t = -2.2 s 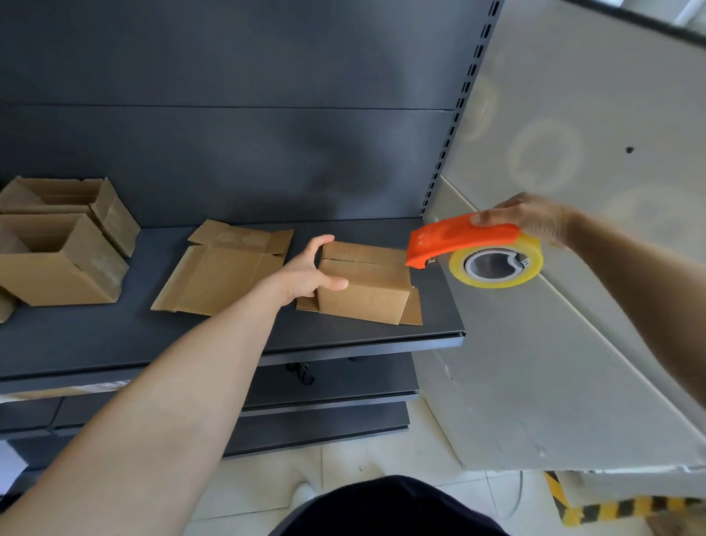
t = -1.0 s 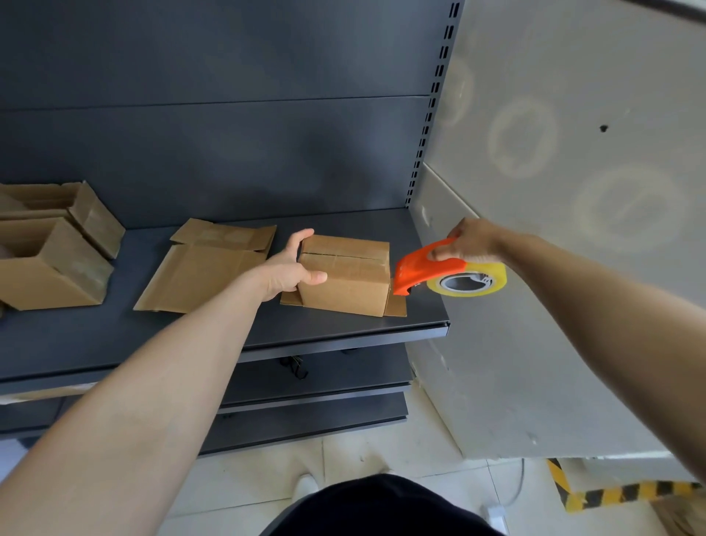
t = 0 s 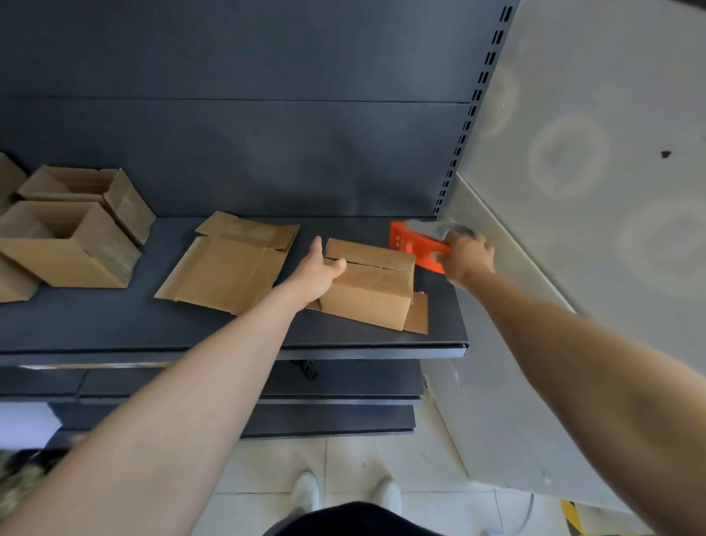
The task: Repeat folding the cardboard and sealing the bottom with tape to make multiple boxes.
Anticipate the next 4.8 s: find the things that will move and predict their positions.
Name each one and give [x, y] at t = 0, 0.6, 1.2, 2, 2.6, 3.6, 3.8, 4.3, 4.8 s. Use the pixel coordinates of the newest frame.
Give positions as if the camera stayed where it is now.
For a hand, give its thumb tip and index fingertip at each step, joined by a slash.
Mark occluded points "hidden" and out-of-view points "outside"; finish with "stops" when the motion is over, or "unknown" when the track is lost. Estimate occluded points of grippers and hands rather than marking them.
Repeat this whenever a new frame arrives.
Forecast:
small brown cardboard box: [367, 284] [367, 284] [353, 274] [337, 285] [337, 271] [184, 203] stops
left hand: [343, 259]/[316, 233] [348, 251]/[332, 260] [332, 233]/[329, 230] [290, 246]/[273, 274] [295, 283]/[297, 276] [110, 187]/[97, 201] [110, 182]/[97, 196] [119, 195]/[108, 206] [163, 227]/[165, 227]
right hand: [436, 252]/[445, 243] [395, 257]/[404, 267] [393, 257]/[397, 267] [385, 242]/[398, 266] [372, 230]/[395, 252] [176, 145]/[205, 180] [175, 147]/[194, 180] [189, 157]/[199, 188] [218, 186]/[223, 207]

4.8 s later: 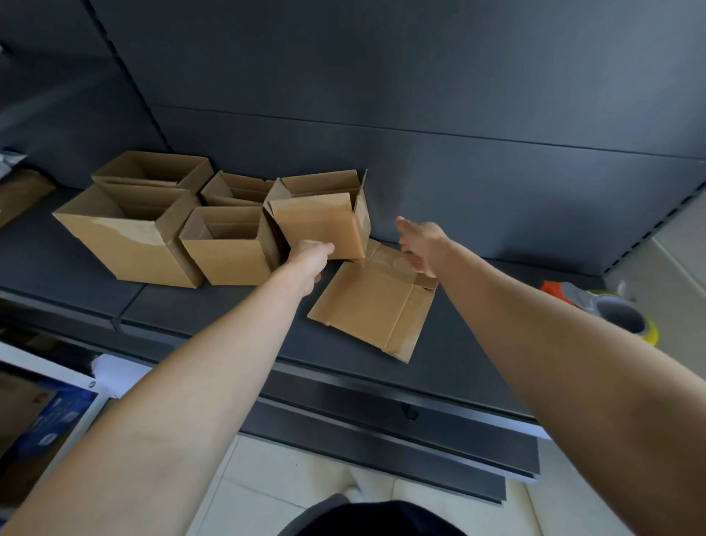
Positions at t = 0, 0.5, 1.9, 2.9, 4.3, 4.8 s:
small brown cardboard box (folding carton): [374, 301] [393, 297] [515, 336] [525, 338] [522, 309] [518, 309]
left hand: [331, 247]/[326, 245] [362, 284]/[345, 285] [474, 249]/[442, 236] [505, 281]/[467, 244] [483, 279]/[485, 245] [475, 276]/[482, 252]
right hand: [397, 217]/[398, 238] [424, 298]/[427, 294] [516, 265]/[529, 276] [550, 267]/[550, 295] [596, 246]/[558, 283] [589, 264]/[561, 277]

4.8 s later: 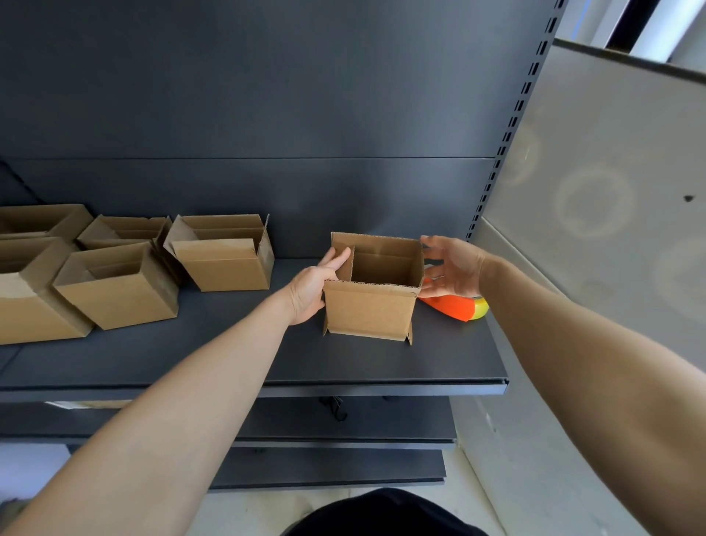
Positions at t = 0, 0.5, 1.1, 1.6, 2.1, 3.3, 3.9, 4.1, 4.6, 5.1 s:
orange tape dispenser with yellow tape roll: [456, 304] [456, 304] [456, 304] [456, 304] [456, 304] [445, 281] [450, 238] [424, 238] [385, 254] [359, 254]
small brown cardboard box (folding carton): [373, 287] [370, 296] [369, 301] [369, 302] [369, 304] [369, 312] [369, 312] [369, 313] stops
left hand: [339, 268]/[345, 248] [345, 287]/[339, 258] [354, 294]/[342, 262] [358, 291]/[343, 263] [355, 283]/[337, 264] [357, 286]/[351, 286] [356, 287]/[351, 285] [357, 287]/[352, 284] [342, 241]/[366, 271] [341, 276]/[347, 273]
right hand: [419, 242]/[406, 257] [410, 268]/[404, 275] [400, 279]/[397, 280] [398, 289]/[400, 285] [396, 253]/[395, 283] [436, 278]/[441, 277] [446, 235]/[449, 248] [421, 220]/[423, 250] [409, 231]/[414, 254] [386, 235]/[400, 255]

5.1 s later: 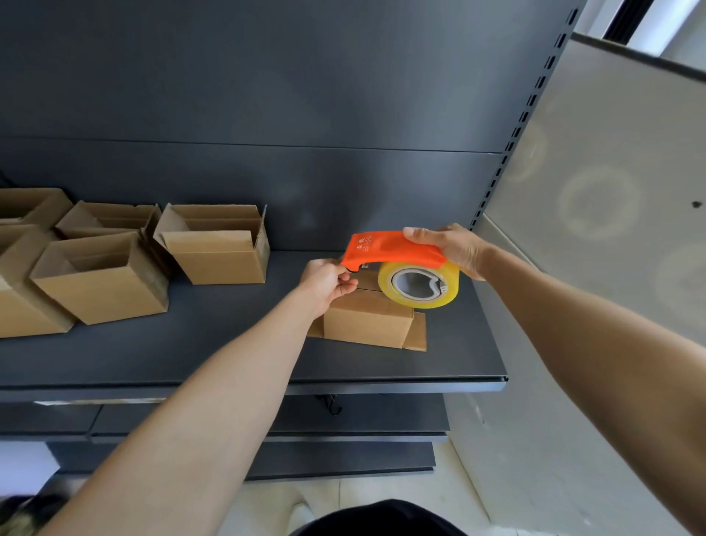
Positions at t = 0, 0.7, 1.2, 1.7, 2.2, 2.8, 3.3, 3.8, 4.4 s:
orange tape dispenser with yellow tape roll: [406, 266] [400, 269] [385, 270] [385, 268] [386, 269] [396, 269] [501, 288] [527, 306] [465, 305]
small brown cardboard box (folding carton): [367, 313] [367, 313] [367, 313] [365, 313] [365, 314] [367, 314] [376, 305] stops
left hand: [344, 271]/[350, 269] [314, 256]/[311, 275] [303, 271]/[302, 288] [326, 278]/[315, 300] [330, 272]/[336, 260] [337, 271]/[349, 262] [344, 271]/[360, 262] stops
right hand: [395, 232]/[406, 252] [374, 245]/[398, 254] [358, 244]/[383, 251] [360, 245]/[384, 252] [359, 241]/[382, 249] [378, 241]/[394, 252] [493, 264]/[502, 279] [512, 288]/[522, 293] [450, 292]/[468, 293]

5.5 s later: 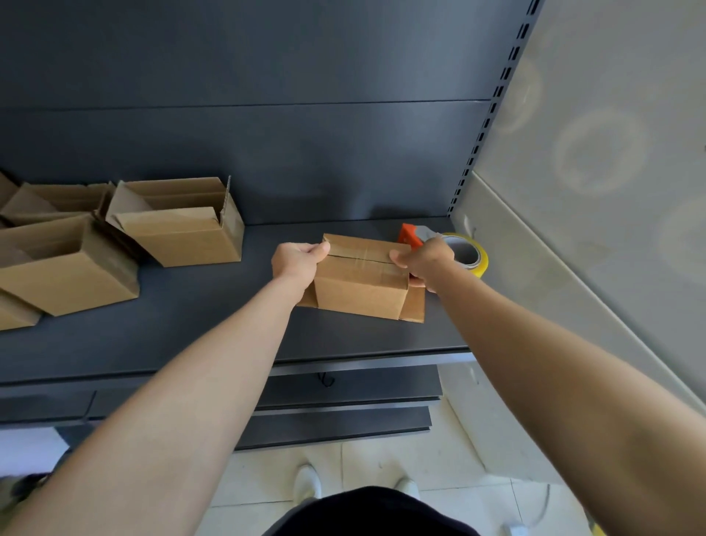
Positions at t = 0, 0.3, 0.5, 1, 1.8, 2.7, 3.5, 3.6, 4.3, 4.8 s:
small brown cardboard box (folding carton): [361, 276] [362, 277] [363, 277] [346, 273] [343, 266] [336, 275] [329, 280] [328, 280] [216, 287] [161, 270]
left hand: [328, 242]/[321, 246] [326, 241]/[318, 247] [324, 240]/[320, 247] [309, 223]/[303, 244] [299, 288]/[296, 261] [283, 223]/[279, 253] [290, 261]/[284, 259] [288, 265]/[284, 261] [165, 278]/[170, 277] [108, 263]/[97, 261]
right hand: [390, 253]/[415, 253] [395, 257]/[411, 263] [393, 259]/[406, 266] [386, 231]/[395, 250] [377, 233]/[380, 257] [389, 217]/[379, 261] [364, 238]/[380, 257] [365, 235]/[382, 257] [241, 216]/[261, 248] [192, 206]/[198, 233]

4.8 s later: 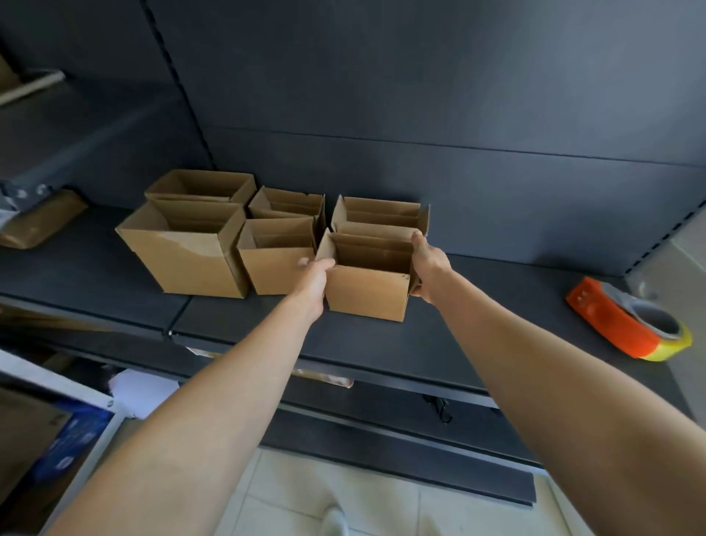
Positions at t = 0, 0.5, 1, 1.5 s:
small brown cardboard box: [381, 219] [381, 219] [381, 219] [360, 209]
small brown cardboard box (folding carton): [368, 276] [358, 273] [352, 270] [347, 268]
left hand: [333, 262]/[314, 258] [276, 257]/[271, 258] [298, 257]/[301, 263] [299, 250]/[304, 254]
right hand: [415, 228]/[405, 250] [405, 230]/[402, 255] [412, 218]/[423, 243] [393, 210]/[387, 234]

